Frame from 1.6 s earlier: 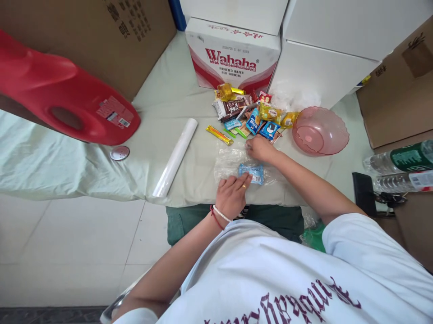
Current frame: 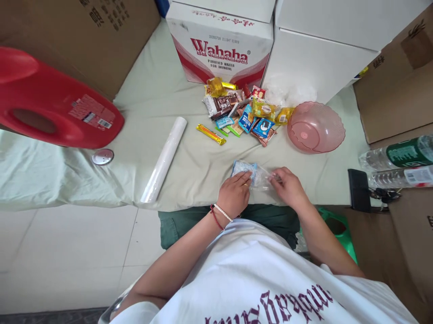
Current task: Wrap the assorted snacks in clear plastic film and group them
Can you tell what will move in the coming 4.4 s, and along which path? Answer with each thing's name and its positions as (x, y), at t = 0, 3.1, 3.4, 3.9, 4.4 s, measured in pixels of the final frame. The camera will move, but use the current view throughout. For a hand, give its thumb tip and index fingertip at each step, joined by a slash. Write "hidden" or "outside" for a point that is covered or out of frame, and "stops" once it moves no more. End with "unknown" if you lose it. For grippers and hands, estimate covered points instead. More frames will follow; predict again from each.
light blue snack packet: (244, 171) hidden (333, 130) stops
clear plastic film sheet: (254, 175) hidden (333, 130) stops
clear plastic film sheet: (276, 93) (287, 76) (274, 141) (256, 168) (250, 180)
left hand: (248, 188)/(254, 182) (167, 188)/(170, 188) (211, 179)/(210, 179) (247, 174)/(240, 173) (230, 176)/(228, 176)
right hand: (269, 178)/(269, 179) (299, 69)/(300, 75) (283, 147)/(287, 147) (268, 172)/(268, 174) (266, 165)/(266, 171)

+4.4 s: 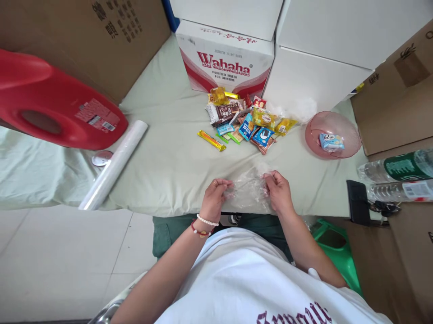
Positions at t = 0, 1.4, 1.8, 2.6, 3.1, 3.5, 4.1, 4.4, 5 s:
clear plastic film sheet: (248, 187) (239, 176) (247, 177) (246, 182) (250, 183) (246, 187) (244, 189) (244, 188) (245, 193)
dark blue snack packet: (262, 136) (262, 136) (262, 136) (262, 136) (262, 136) (260, 137) (255, 168) (264, 166) (243, 186)
left hand: (228, 182)/(226, 183) (208, 159)/(206, 159) (231, 183)/(228, 169) (220, 177)/(213, 164) (230, 175)/(230, 168) (233, 189)/(227, 169) (231, 184)/(226, 166) (227, 186)/(221, 166) (229, 186)/(223, 166)
right hand: (264, 173)/(264, 179) (270, 181)/(271, 185) (272, 178)/(273, 170) (228, 215)/(217, 202) (225, 225)/(214, 213) (263, 143)/(262, 134) (257, 166)/(262, 170) (268, 165)/(272, 168) (242, 142)/(239, 144)

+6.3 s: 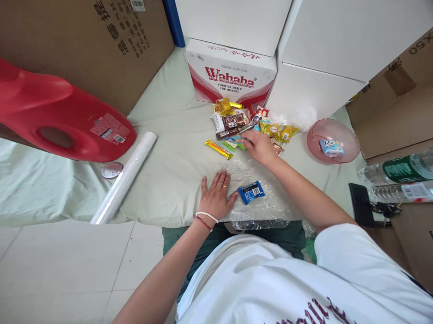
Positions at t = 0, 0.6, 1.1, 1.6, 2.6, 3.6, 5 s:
clear plastic film sheet: (256, 197) (255, 193) (254, 191) (255, 189) (250, 192) (255, 194) (242, 187)
dark blue snack packet: (251, 192) (245, 192) (241, 192) (244, 191) hidden hidden hidden
light blue snack packet: (236, 139) (254, 198) (248, 196) (249, 193) (260, 189) (252, 191) (247, 192)
left hand: (236, 192)/(231, 174) (236, 192)/(231, 174) (234, 188)/(231, 172) (230, 186)/(229, 189) (232, 198)/(230, 182) (218, 227)/(233, 213) (227, 216)/(231, 204)
right hand: (242, 140)/(238, 140) (255, 206)/(246, 191) (252, 202)/(241, 188) (251, 200)/(240, 185) (263, 197)/(251, 181) (279, 229)/(269, 218) (245, 181)/(242, 183)

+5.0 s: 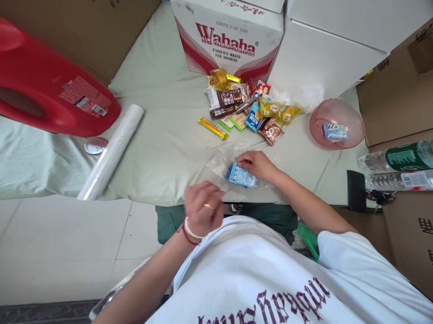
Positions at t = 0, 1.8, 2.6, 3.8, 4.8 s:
clear plastic film sheet: (237, 169) (251, 175) (232, 169) (242, 168) (243, 169)
light blue snack packet: (242, 176) (244, 170) (231, 169) (241, 168) (242, 169)
left hand: (220, 197)/(224, 186) (243, 178)/(246, 176) (241, 189)/(246, 183) (230, 175)/(238, 174) (230, 180)/(235, 168)

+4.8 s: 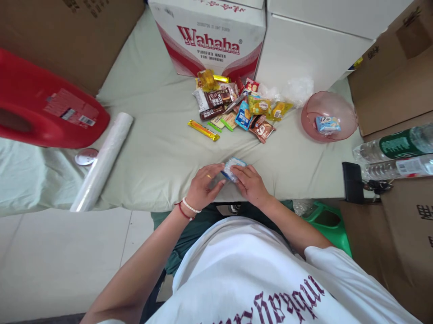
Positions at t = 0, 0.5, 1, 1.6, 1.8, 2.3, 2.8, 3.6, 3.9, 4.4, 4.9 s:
clear plastic film sheet: (233, 169) (332, 112) (306, 123) stops
dark blue snack packet: hidden (332, 111) (306, 123) stops
clear plastic film sheet: (270, 92) (270, 92) (270, 92) (263, 88) (273, 102) (252, 172) (246, 174) (237, 185) (236, 187) (235, 169) (219, 177)
left hand: (221, 181)/(226, 169) (201, 190)/(208, 180) (201, 190)/(208, 179) (200, 189)/(207, 179) (201, 185)/(203, 179) (247, 173)/(244, 176) (247, 182)/(238, 177) (228, 182)/(236, 194) (229, 183)/(230, 190) (208, 173)/(219, 179) (195, 172)/(210, 176)
right hand: (234, 180)/(224, 172) (342, 94)/(331, 105) (318, 99)/(313, 108) (268, 80)/(268, 85) (279, 92)/(283, 100) (257, 164)/(260, 168) (250, 177)/(252, 178) (242, 176)/(243, 172) (245, 175)/(245, 173) (265, 158)/(270, 158) (232, 172)/(236, 172)

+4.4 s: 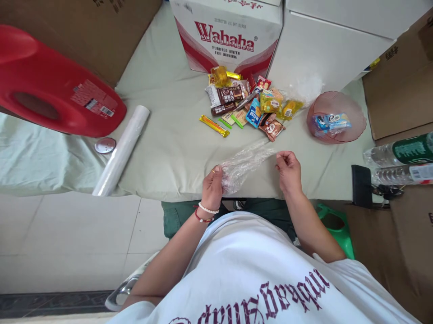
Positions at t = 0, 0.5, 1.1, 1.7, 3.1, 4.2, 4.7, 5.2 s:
clear plastic film sheet: (245, 165) (229, 171) (240, 167) (245, 167) (226, 172) (254, 176) (236, 162) (242, 157)
left hand: (220, 166)/(229, 173) (207, 165)/(220, 170) (233, 164)/(224, 155) (233, 160)/(228, 159) (188, 180)/(176, 175) (239, 167)/(232, 169) (208, 147)/(206, 151) (218, 157)/(218, 152)
right hand: (276, 155)/(280, 156) (243, 167)/(246, 167) (252, 177)/(255, 177) (259, 156)/(262, 156) (263, 157)/(262, 158) (259, 142)/(258, 145) (252, 130)/(253, 130) (245, 175)/(238, 169)

